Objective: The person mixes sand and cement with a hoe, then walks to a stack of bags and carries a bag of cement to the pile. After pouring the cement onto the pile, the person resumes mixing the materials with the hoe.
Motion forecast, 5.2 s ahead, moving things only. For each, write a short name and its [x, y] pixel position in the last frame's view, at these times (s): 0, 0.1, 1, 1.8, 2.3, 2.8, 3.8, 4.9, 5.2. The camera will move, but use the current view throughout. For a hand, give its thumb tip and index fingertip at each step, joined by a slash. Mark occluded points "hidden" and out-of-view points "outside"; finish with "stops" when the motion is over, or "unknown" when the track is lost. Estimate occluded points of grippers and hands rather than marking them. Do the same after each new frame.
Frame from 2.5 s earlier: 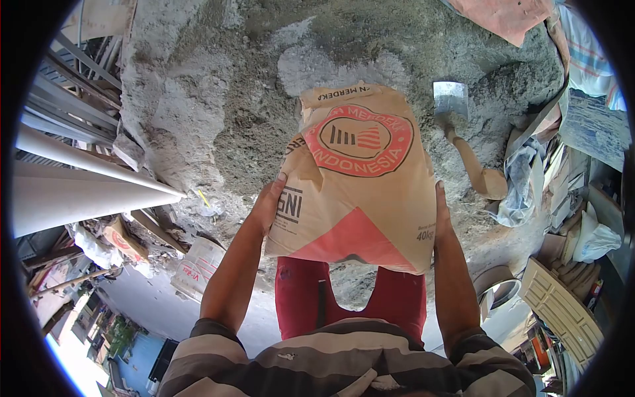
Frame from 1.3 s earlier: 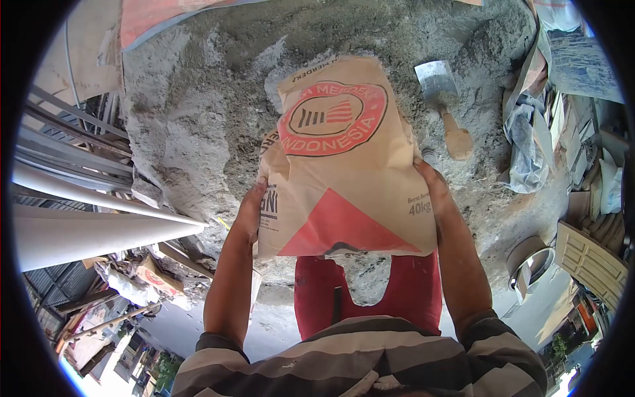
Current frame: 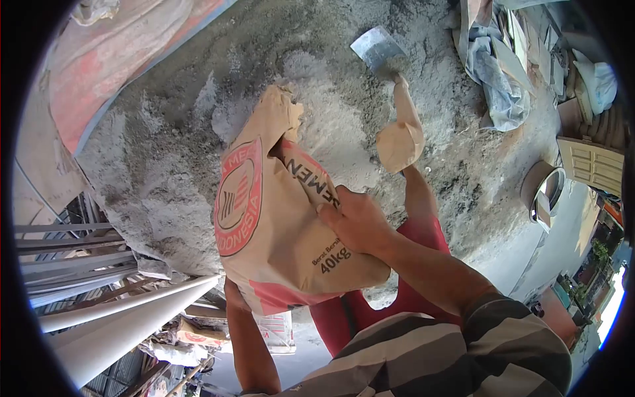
brown paper cement bag with red logo: [283, 210] [279, 219] [293, 212] [415, 229] [428, 189] [419, 175] [427, 214] [548, 267] [578, 223]
left hand: [231, 267]/[244, 251] [234, 278]/[245, 265] [260, 277]/[270, 264] [371, 262]/[362, 258] [389, 209]/[385, 206] [383, 207]/[382, 201] [412, 208]/[404, 201] [556, 247]/[550, 245] [591, 207]/[585, 206]
right hand: [323, 205]/[338, 202] [316, 222]/[332, 218] [360, 251]/[365, 237] [436, 273]/[434, 263] [441, 224]/[439, 218] [456, 209]/[442, 198] [443, 247]/[438, 243] [551, 293]/[546, 290] [579, 250]/[574, 247]

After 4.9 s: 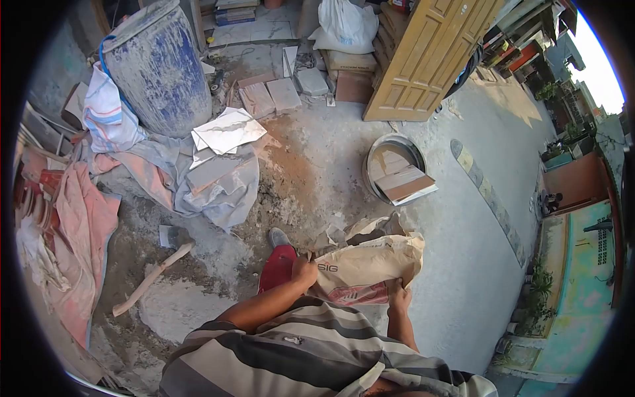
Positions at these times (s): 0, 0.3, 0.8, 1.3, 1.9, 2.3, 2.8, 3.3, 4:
brown paper cement bag with red logo: [367, 263] [356, 195] [317, 70] [318, 55] stops
left hand: [313, 257]/[313, 259] [302, 185]/[301, 191] [291, 42]/[290, 43] [306, 31]/[303, 34] [310, 74]/[304, 78] [343, 181]/[340, 189] [428, 260]/[426, 260] [402, 228]/[399, 226] [393, 259]/[389, 253]
right hand: [398, 279]/[392, 281] [390, 204]/[385, 208] [351, 68]/[347, 73] [327, 52]/[328, 53] [338, 70]/[340, 73] [344, 82]/[347, 82] [262, 158]/[261, 157] [220, 196]/[219, 191] [306, 388]/[302, 385]

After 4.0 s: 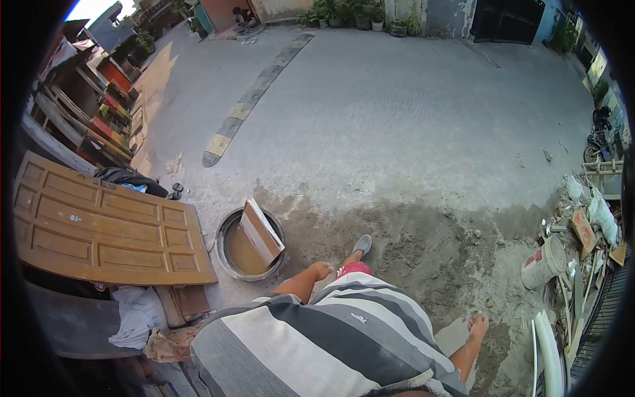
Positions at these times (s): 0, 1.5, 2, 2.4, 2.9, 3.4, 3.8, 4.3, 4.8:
left hand: [334, 271]/[330, 270] [415, 163]/[407, 164] [441, 154]/[434, 156] [435, 143]/[431, 150] [453, 82]/[449, 83] [493, 121]/[491, 122] [490, 146]/[483, 153] [488, 181]/[480, 182] [500, 233]/[498, 229]
right hand: [480, 313]/[478, 314] [557, 197]/[557, 201] unknown

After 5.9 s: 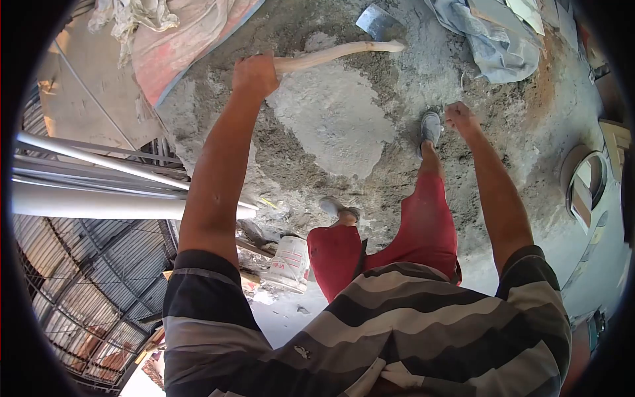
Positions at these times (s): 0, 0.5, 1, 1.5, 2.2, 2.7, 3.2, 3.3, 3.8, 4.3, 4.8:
hoe with wooden handle: [332, 54] [360, 115] [390, 84] [376, 125] [387, 129] [353, 143] [348, 74] [350, 101] [355, 61] [378, 123] [353, 114]
left hand: [274, 77]/[267, 59] [309, 191]/[309, 185] [341, 164]/[338, 161] [313, 214]/[312, 210] [324, 218]/[324, 215] [290, 228]/[289, 224] [312, 165]/[312, 164] [318, 192]/[318, 189] [329, 156]/[329, 155] [345, 229]/[346, 226] [351, 224]/[350, 224]
right hand: [446, 112]/[446, 113] [338, 95]/[342, 92] [353, 58]/[361, 57] [333, 112]/[343, 109] [343, 114]/[354, 111] [323, 135]/[333, 132] [314, 68]/[324, 64] [317, 94]/[330, 89] [311, 56]/[318, 51] [320, 126]/[328, 119] [316, 126]/[326, 115]

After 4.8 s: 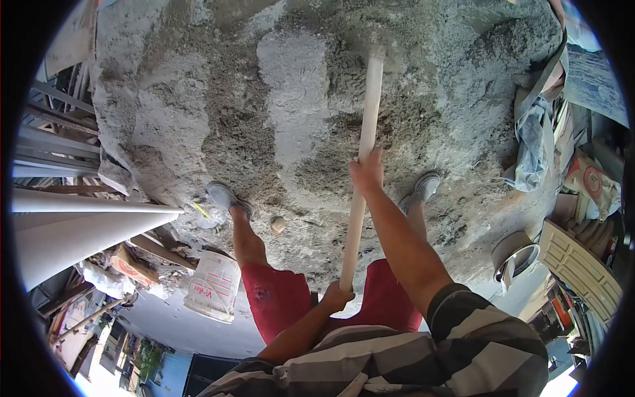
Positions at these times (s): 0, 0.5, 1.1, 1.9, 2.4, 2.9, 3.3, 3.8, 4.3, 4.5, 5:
hoe with wooden handle: [367, 144] [368, 71] [416, 127] [422, 177] [390, 210] [384, 142] [393, 220] [346, 150] [375, 140] [350, 156] [372, 96]
left hand: [354, 295]/[350, 292] [370, 213]/[364, 211] [368, 257]/[365, 247] [353, 277]/[350, 272] [336, 310]/[331, 305] [354, 256]/[347, 249] [346, 321]/[340, 316] [355, 284]/[351, 285] [354, 273]/[348, 271] [354, 287]/[349, 288] [353, 244]/[347, 243]
right hand: [355, 161]/[371, 151] [355, 51]/[367, 48] [405, 120]/[410, 113] [410, 177]/[412, 176] [376, 211]/[384, 209] [374, 139]/[386, 138] [374, 228]/[384, 220] [339, 167]/[356, 153] [359, 150]/[373, 144] [340, 172]/[355, 162] [356, 96]/[370, 91]

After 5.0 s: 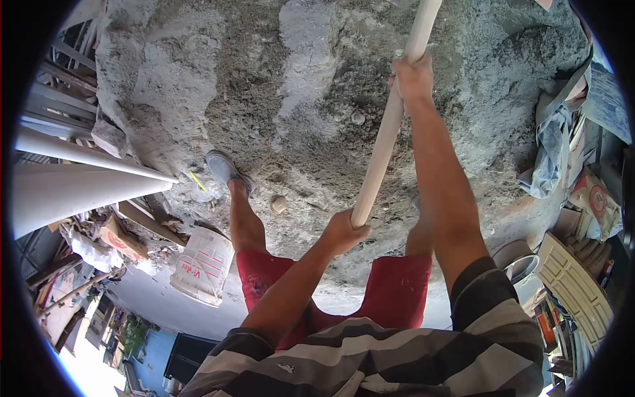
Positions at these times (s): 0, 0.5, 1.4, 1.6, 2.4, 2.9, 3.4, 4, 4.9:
hoe with wooden handle: [411, 65] [374, 158] [365, 148] [397, 190] [409, 178] [349, 48] [414, 163] [398, 155] [337, 179]
left hand: [370, 229]/[362, 227] [351, 299]/[343, 296] [358, 293]/[353, 290] [359, 312]/[352, 307] [442, 331]/[438, 329] [379, 188]/[375, 188] [435, 319]/[432, 314] [374, 286]/[365, 283] [390, 291]/[387, 292]
right hand: [392, 62]/[407, 61] [356, 175]/[373, 165] [348, 167]/[365, 153] [369, 212]/[377, 199] [400, 203]/[403, 186] [337, 41]/[344, 38] [403, 188]/[412, 177] [380, 167]/[396, 159] [333, 183]/[344, 164]

